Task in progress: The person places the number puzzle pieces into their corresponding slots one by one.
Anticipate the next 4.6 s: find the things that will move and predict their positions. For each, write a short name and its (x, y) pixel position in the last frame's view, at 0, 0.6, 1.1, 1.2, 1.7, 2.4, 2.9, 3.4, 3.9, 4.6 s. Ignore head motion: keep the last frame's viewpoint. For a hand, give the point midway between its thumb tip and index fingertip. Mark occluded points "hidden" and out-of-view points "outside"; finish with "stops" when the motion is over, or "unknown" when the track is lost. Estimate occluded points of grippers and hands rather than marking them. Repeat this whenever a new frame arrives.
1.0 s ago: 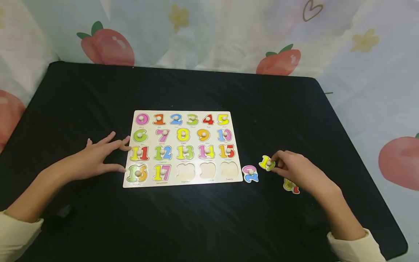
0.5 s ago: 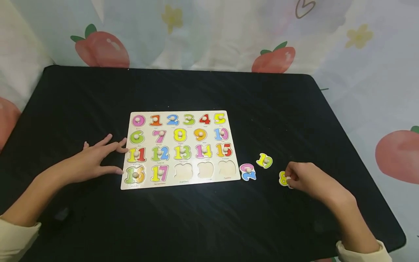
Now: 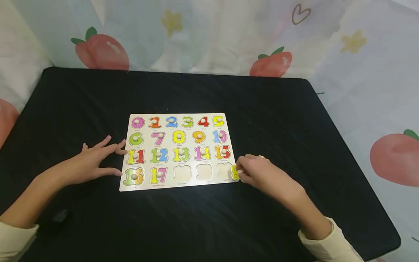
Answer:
red and yellow number 18 puzzle piece: (238, 173) (192, 172) (181, 174) stops
yellow and green number 19 puzzle piece: (262, 162) (262, 162) (262, 162) (262, 162) (262, 162) (261, 163) (257, 159) (233, 162) (204, 172) (204, 172)
right hand: (247, 174) (201, 172) (189, 170) (188, 171) (211, 159) (270, 163) (267, 158) (241, 163) (213, 174) unknown

